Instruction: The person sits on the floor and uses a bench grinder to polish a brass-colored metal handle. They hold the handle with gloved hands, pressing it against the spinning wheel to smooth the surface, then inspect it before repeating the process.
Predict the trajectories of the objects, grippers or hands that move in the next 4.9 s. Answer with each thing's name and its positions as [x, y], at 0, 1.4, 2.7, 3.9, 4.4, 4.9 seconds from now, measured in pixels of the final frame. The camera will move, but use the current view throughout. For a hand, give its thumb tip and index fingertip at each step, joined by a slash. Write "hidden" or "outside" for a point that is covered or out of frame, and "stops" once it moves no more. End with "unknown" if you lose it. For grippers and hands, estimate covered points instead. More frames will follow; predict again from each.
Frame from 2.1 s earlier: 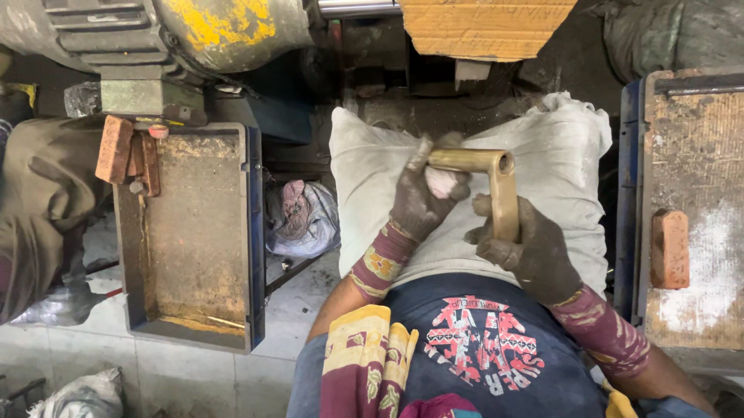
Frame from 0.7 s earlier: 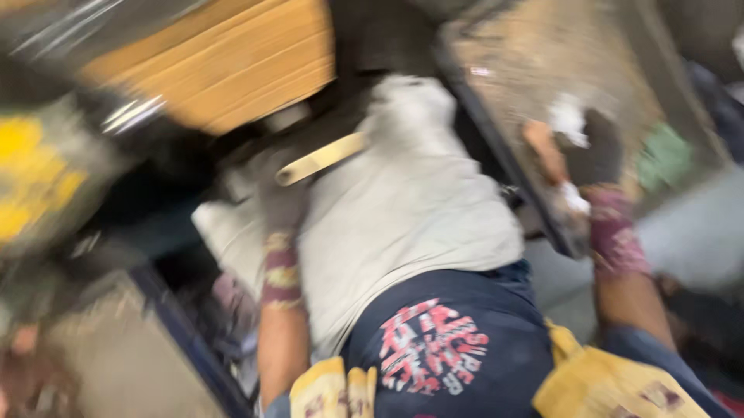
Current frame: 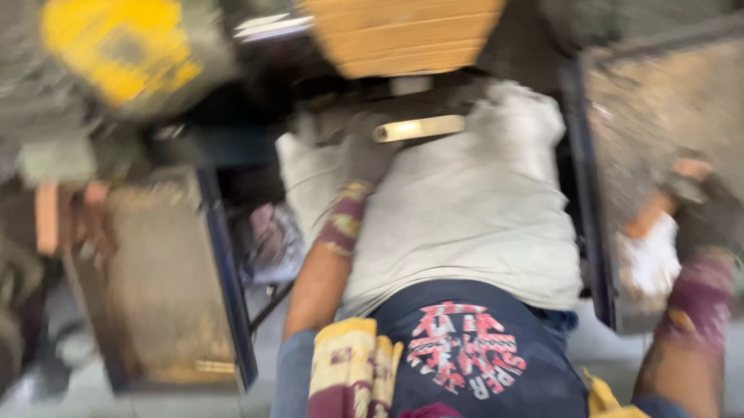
brass lever handle: [420, 128] [418, 109] [439, 175] [446, 183] [434, 141] [432, 124]
orange polishing compound bar: [663, 200] [423, 136] [643, 226] stops
left hand: [401, 138]/[387, 120] [402, 125]/[389, 113] [411, 169]/[404, 145] [388, 200]/[345, 156] [414, 133]/[407, 123] [422, 128]/[414, 120]
right hand: [643, 180]/[673, 171] [414, 134]/[422, 114] [488, 176]/[469, 157] [496, 193]/[475, 170] [481, 150]/[456, 145] [469, 128]/[453, 131]

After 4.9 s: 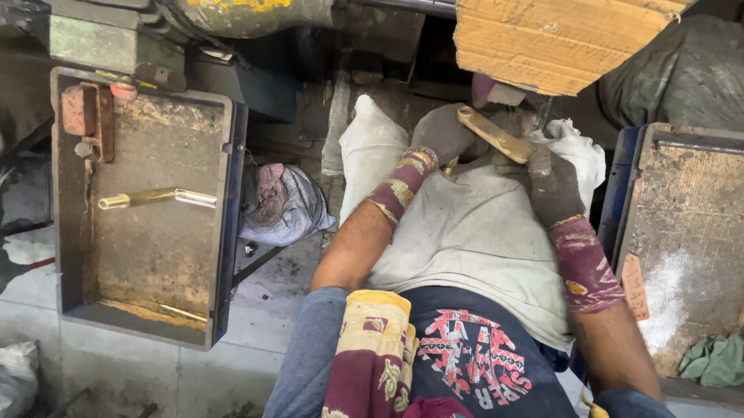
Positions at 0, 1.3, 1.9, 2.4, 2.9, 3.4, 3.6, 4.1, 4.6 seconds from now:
brass lever handle: [494, 134] [497, 129] [492, 128] [482, 125] [474, 123] [497, 127] [498, 129] [498, 127] [492, 128]
left hand: [480, 134]/[471, 124] [484, 136]/[476, 124] [474, 119]/[465, 121] [462, 115]/[457, 117] [460, 127]/[449, 119] [473, 132]/[466, 119] [473, 133]/[466, 125] [471, 131]/[463, 121] [467, 131]/[457, 125]
right hand: [540, 149]/[513, 148] [553, 135]/[511, 138] [549, 127]/[503, 134] [539, 125]/[496, 132] [528, 125]/[489, 138] [559, 132]/[514, 131] [562, 134]/[513, 133] [560, 127]/[512, 130] [508, 139]/[504, 136]

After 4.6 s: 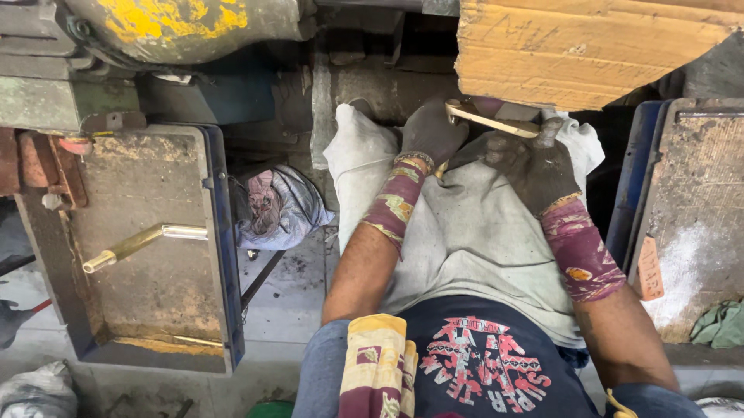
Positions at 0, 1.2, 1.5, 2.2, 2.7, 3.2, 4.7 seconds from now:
brass lever handle: [492, 121] [466, 113] [463, 198] [478, 213] [481, 220] [510, 176] [450, 113]
left hand: [463, 122]/[451, 115] [451, 127]/[444, 116] [479, 152]/[468, 147] [510, 164]/[499, 157] [513, 169]/[502, 163] [472, 179]/[473, 158] [456, 135]/[440, 127]
right hand: [511, 140]/[506, 133] [508, 113]/[487, 119] [476, 258]/[469, 224] [458, 294]/[466, 249] [464, 284]/[474, 246] [550, 193]/[559, 155] [447, 123]/[451, 114]

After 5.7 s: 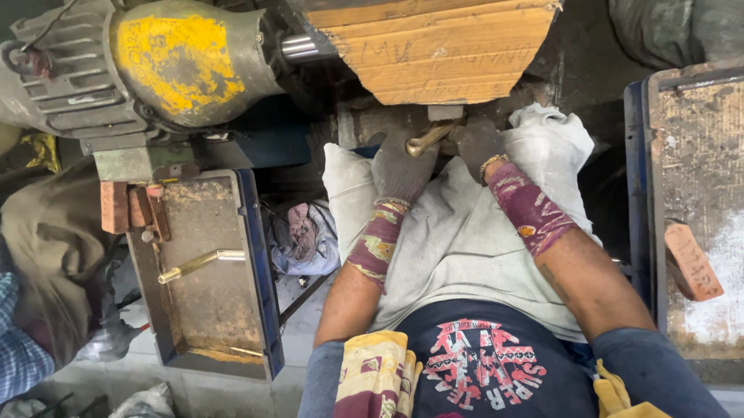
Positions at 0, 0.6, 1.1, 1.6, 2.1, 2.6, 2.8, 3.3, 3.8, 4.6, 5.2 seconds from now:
brass lever handle: [432, 137] [427, 140] [433, 133] [467, 187] [455, 222] [457, 212] [450, 178] [442, 134] [445, 124] [446, 173] [466, 326]
orange polishing compound bar: [692, 261] [692, 261] [692, 261] [692, 261] [692, 261] [692, 264] [712, 251] [449, 185] [433, 178] [675, 226] [672, 276]
left hand: [435, 144]/[419, 138] [433, 143]/[414, 141] [439, 137]/[423, 130] [444, 195]/[442, 187] [431, 227]/[426, 216] [429, 213]/[427, 202] [424, 182]/[425, 172] [423, 142]/[421, 134] [437, 134]/[429, 132] [421, 175]/[420, 168] [460, 287]/[502, 260]
right hand: [464, 141]/[457, 137] [460, 143]/[456, 142] [465, 138]/[461, 138] [495, 191]/[499, 170] [663, 239]/[692, 243] [692, 252]/[720, 243] [711, 239]/[730, 216] [442, 177]/[454, 152] [429, 162]/[439, 152] [659, 190]/[687, 173] [447, 255]/[450, 215]

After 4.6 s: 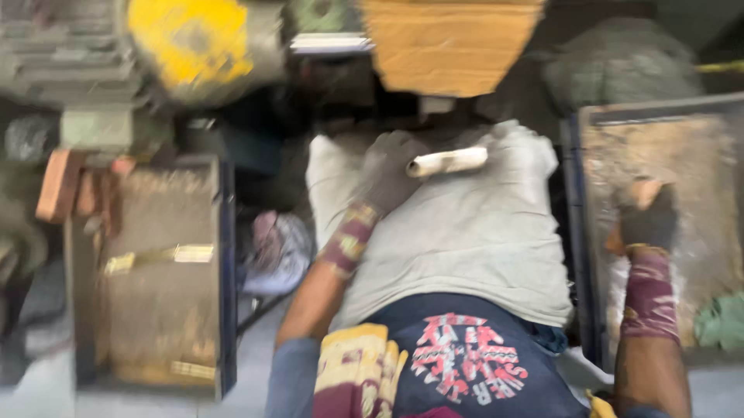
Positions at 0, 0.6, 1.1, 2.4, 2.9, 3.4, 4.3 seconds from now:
brass lever handle: [448, 161] [483, 289] [489, 190] [432, 153] [426, 151] [421, 152] [428, 150]
orange polishing compound bar: [634, 209] [634, 246] stops
left hand: [424, 165]/[424, 157] [480, 246]/[522, 211] [357, 206]/[327, 171] [404, 146]/[404, 137] [398, 134]/[401, 135] [392, 129]/[397, 133] [394, 122]/[406, 131]
right hand: [616, 182]/[633, 172] [458, 228]/[462, 187] [503, 203]/[513, 192] [439, 161]/[435, 158] [432, 160]/[425, 154] [430, 163]/[423, 158] [428, 162]/[423, 160]

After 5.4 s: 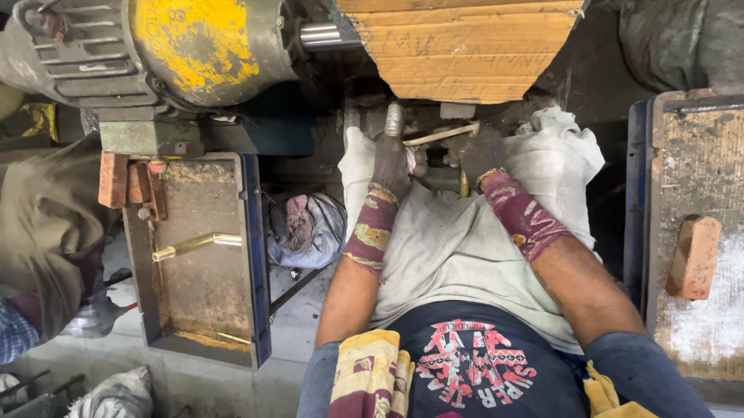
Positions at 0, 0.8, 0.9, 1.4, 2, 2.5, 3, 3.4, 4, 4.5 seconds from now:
brass lever handle: [442, 135] [460, 133] [459, 131] [437, 136] [432, 134] [439, 137] [448, 135] [463, 125] [460, 215] [467, 232]
small pinkish-white cloth wad: [410, 159] [430, 154] [430, 153] [405, 155] [403, 154] [409, 157] [418, 154] [435, 145] [409, 251] [408, 263]
left hand: [392, 109]/[416, 133] [411, 106]/[430, 121] [411, 104]/[428, 122] [390, 108]/[413, 116] [384, 110]/[408, 124] [390, 113]/[409, 135] [401, 113]/[414, 131] [415, 103]/[435, 119] [377, 215]/[414, 173] [393, 245]/[418, 183]
right hand: [455, 141]/[457, 145] [467, 152]/[469, 153] [469, 149]/[471, 150] [445, 143]/[450, 142] [444, 141]/[446, 146] [447, 141]/[452, 145] [461, 136]/[465, 136] [472, 140]/[469, 141] [482, 201]/[476, 171] [488, 228]/[484, 191]

